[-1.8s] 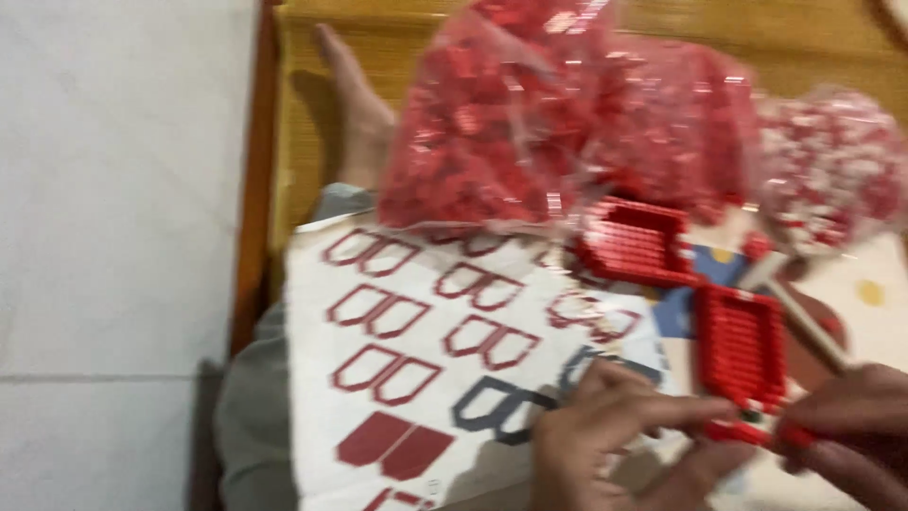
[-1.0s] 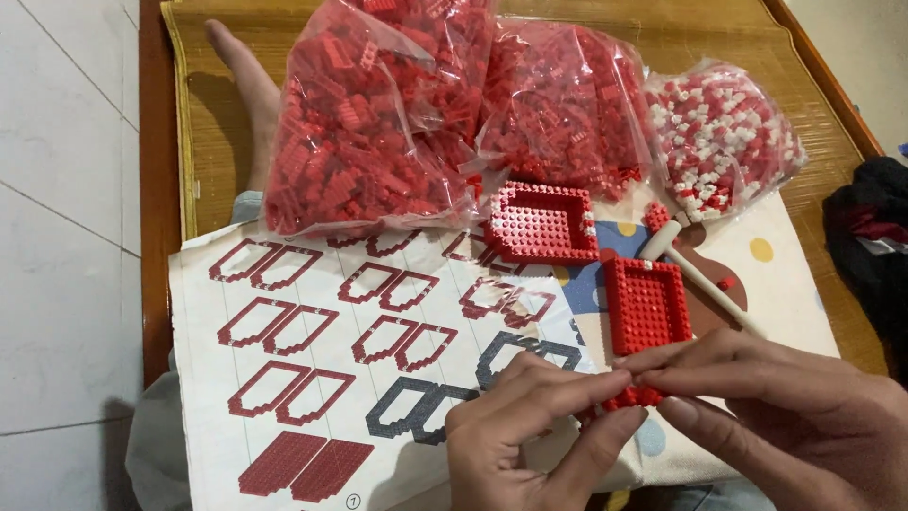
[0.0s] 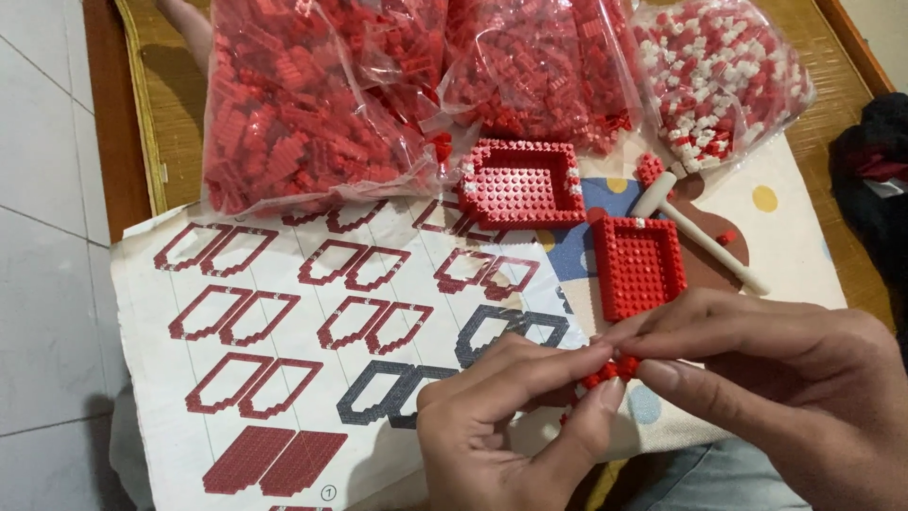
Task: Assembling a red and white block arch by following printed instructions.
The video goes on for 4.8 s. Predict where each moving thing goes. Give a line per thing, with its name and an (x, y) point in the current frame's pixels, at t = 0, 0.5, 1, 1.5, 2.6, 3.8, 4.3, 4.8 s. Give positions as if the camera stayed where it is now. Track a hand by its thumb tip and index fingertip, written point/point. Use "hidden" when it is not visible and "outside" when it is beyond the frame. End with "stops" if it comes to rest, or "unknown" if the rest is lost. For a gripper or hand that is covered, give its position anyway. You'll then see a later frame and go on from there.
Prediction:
red and white block arch: (604, 375) (603, 381) (601, 393) (606, 399) (659, 445) (568, 353) (584, 362) (580, 364)
left hand: (617, 382)/(610, 343) (619, 383)/(613, 354) (617, 394)/(569, 283) (623, 396)/(593, 289) (686, 449)/(651, 436) (617, 370)/(574, 306) (640, 400)/(595, 311) (628, 388)/(589, 312)
right hand: (651, 377)/(617, 357) (639, 385)/(617, 352) (642, 380)/(624, 369) (633, 385)/(625, 389) (688, 475)/(676, 447) (674, 418)/(674, 397) (659, 414)/(666, 382) (650, 405)/(656, 332)

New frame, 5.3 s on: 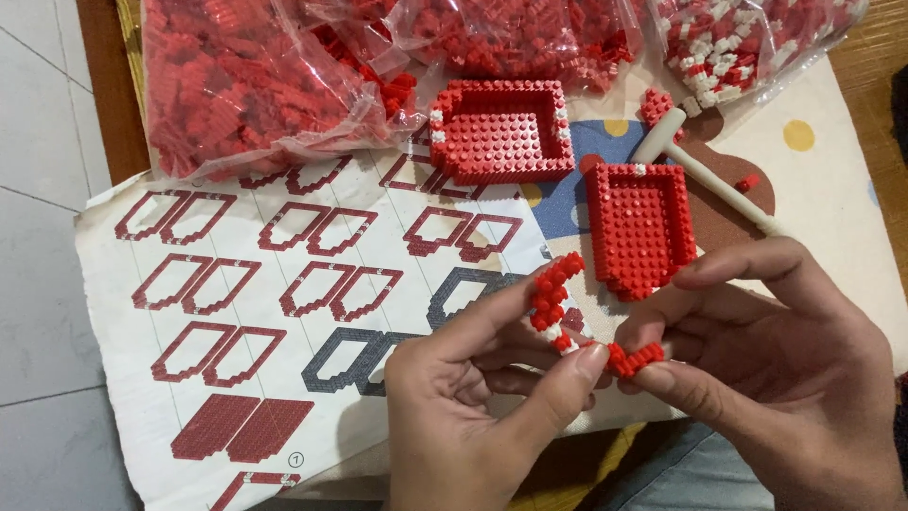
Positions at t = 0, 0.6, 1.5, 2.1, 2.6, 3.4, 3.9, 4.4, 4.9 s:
red and white block arch: (565, 334) (569, 336) (562, 330) (546, 317) (541, 313) (537, 336) (539, 341) (524, 335) (527, 330)
large plastic bag of red blocks: (264, 68) (264, 68) (264, 68) (264, 68) outside outside (228, 2) (274, 13) (298, 20)
left hand: (601, 360)/(571, 277) (602, 359)/(581, 268) (592, 350)/(571, 254) (574, 346)/(582, 274) (562, 350)/(553, 235) (554, 368)/(555, 245) (560, 368)/(558, 249) (534, 359)/(553, 243) (536, 353)/(551, 239)
right hand: (651, 380)/(690, 288) (643, 385)/(687, 283) (630, 359)/(702, 273) (622, 346)/(703, 269) (366, 70)/(336, 64) (419, 86)/(232, 56) (407, 141)/(235, 89) (417, 151)/(350, 115) (411, 146)/(362, 122)

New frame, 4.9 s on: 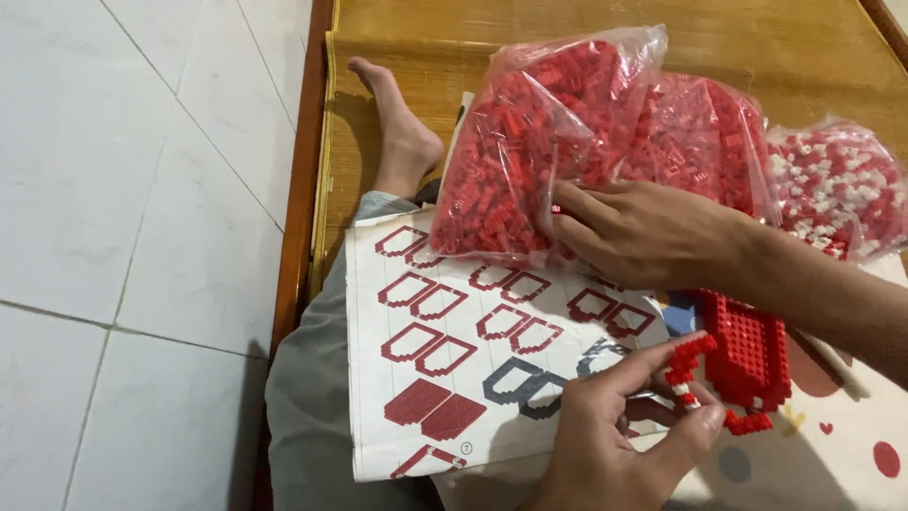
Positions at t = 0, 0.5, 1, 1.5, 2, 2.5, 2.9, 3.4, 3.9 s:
red and white block arch: (691, 395) (695, 399) (704, 400) (707, 407) (699, 397) (712, 403) (724, 403) (749, 470) (733, 450)
handful of loose red blocks: hidden hidden (570, 198) (612, 198) (903, 299) (899, 350) (881, 363) (906, 383) outside
left hand: (712, 407)/(709, 337) (715, 409)/(716, 337) (718, 414)/(723, 339) (730, 426)/(731, 348) (735, 421)/(718, 345) (752, 431)/(729, 359) (756, 426)/(732, 339) (809, 469)/(769, 416) (805, 478)/(770, 436)
right hand: (577, 245)/(548, 220) (574, 227)/(566, 233) (605, 232)/(586, 227) (613, 224)/(620, 200) (872, 296)/(886, 294) (860, 328)/(874, 326) (905, 329)/(893, 331) outside (781, 434)/(760, 404)

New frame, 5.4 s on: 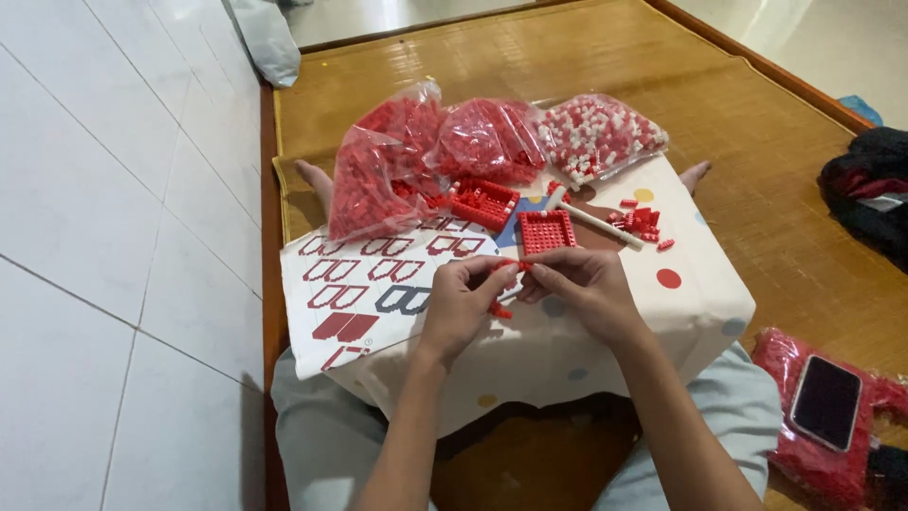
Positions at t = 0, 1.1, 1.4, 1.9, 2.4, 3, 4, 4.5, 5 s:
red and white block arch: (508, 285) (503, 285) (505, 288) (497, 276) (484, 260) (492, 256) (499, 256) stops
left hand: (522, 266)/(523, 268) (515, 270)/(519, 270) (516, 271)/(522, 271) (506, 251)/(507, 257) (507, 260)/(487, 230) (523, 278)/(491, 228) (518, 271)/(499, 232) (520, 268)/(510, 250) (518, 271)/(509, 254)
right hand: (534, 272)/(522, 263) (528, 272)/(519, 267) (525, 271)/(520, 267) (605, 203)/(608, 201) (626, 202)/(626, 200) (551, 261)/(546, 253) (534, 271)/(528, 268) stops

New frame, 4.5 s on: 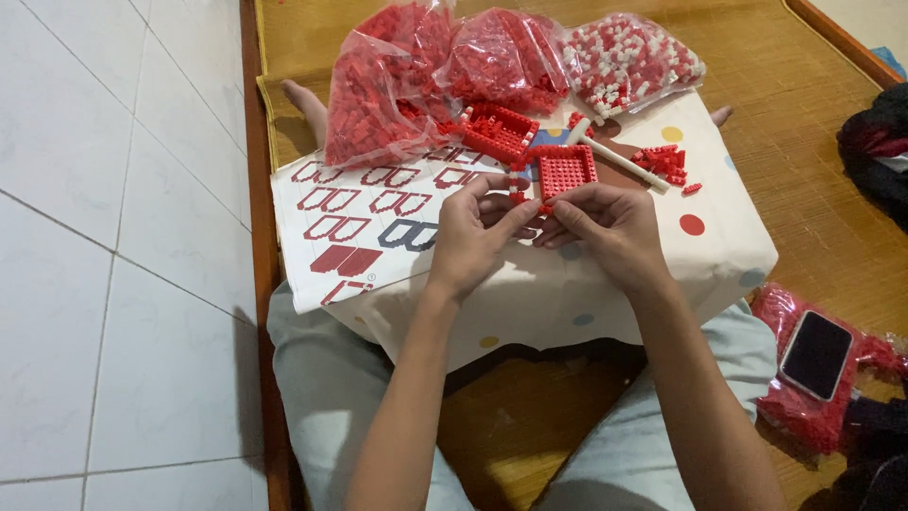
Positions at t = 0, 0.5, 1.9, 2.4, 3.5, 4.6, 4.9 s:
left hand: (542, 203)/(530, 183) (540, 206)/(529, 188) (533, 197)/(518, 162) (531, 195)/(513, 161) (538, 205)/(506, 150) (542, 210)/(514, 148) (544, 211)/(515, 148)
right hand: (554, 207)/(545, 206) (555, 207)/(546, 208) (655, 169)/(664, 162) (632, 198)/(642, 190) (545, 228)/(546, 209) stops

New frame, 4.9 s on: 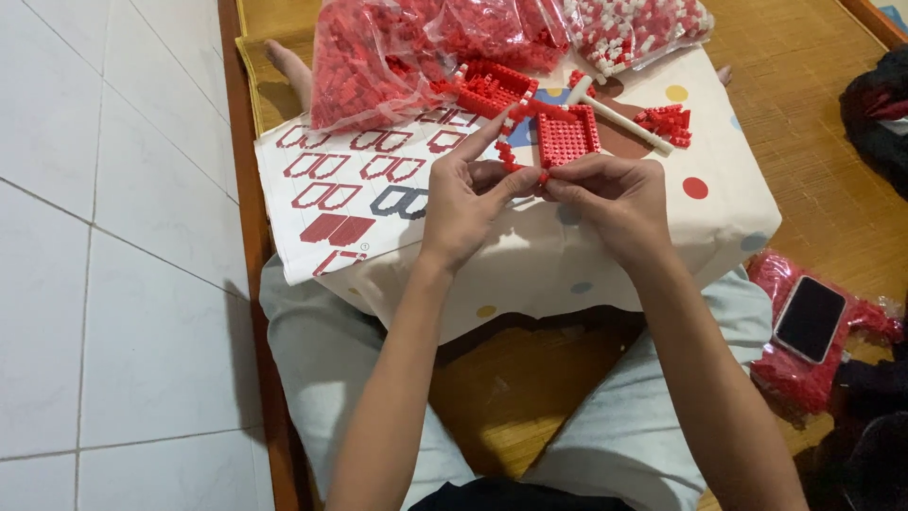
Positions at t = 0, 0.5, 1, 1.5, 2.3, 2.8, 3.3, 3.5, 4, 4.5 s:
red and white block arch: (508, 149) (507, 149) (508, 152) (505, 152) (504, 149) (503, 148) (503, 148) (504, 149) (505, 164) (510, 192)
left hand: (546, 174)/(515, 106) (548, 173)/(514, 105) (541, 172)/(517, 106) (534, 168)/(509, 100) (534, 165)/(506, 100) (534, 166)/(507, 105) (534, 162)/(509, 100) (534, 163)/(508, 103) (551, 157)/(536, 139) (536, 153)/(537, 156)
right hand: (549, 188)/(551, 171) (547, 185)/(548, 171) (550, 188)/(553, 172) (543, 184)/(545, 168) (542, 182)/(543, 168) (542, 181)/(546, 169) (536, 179)/(542, 166) (534, 178)/(542, 164) (542, 204)/(550, 188) (679, 141)/(692, 130)

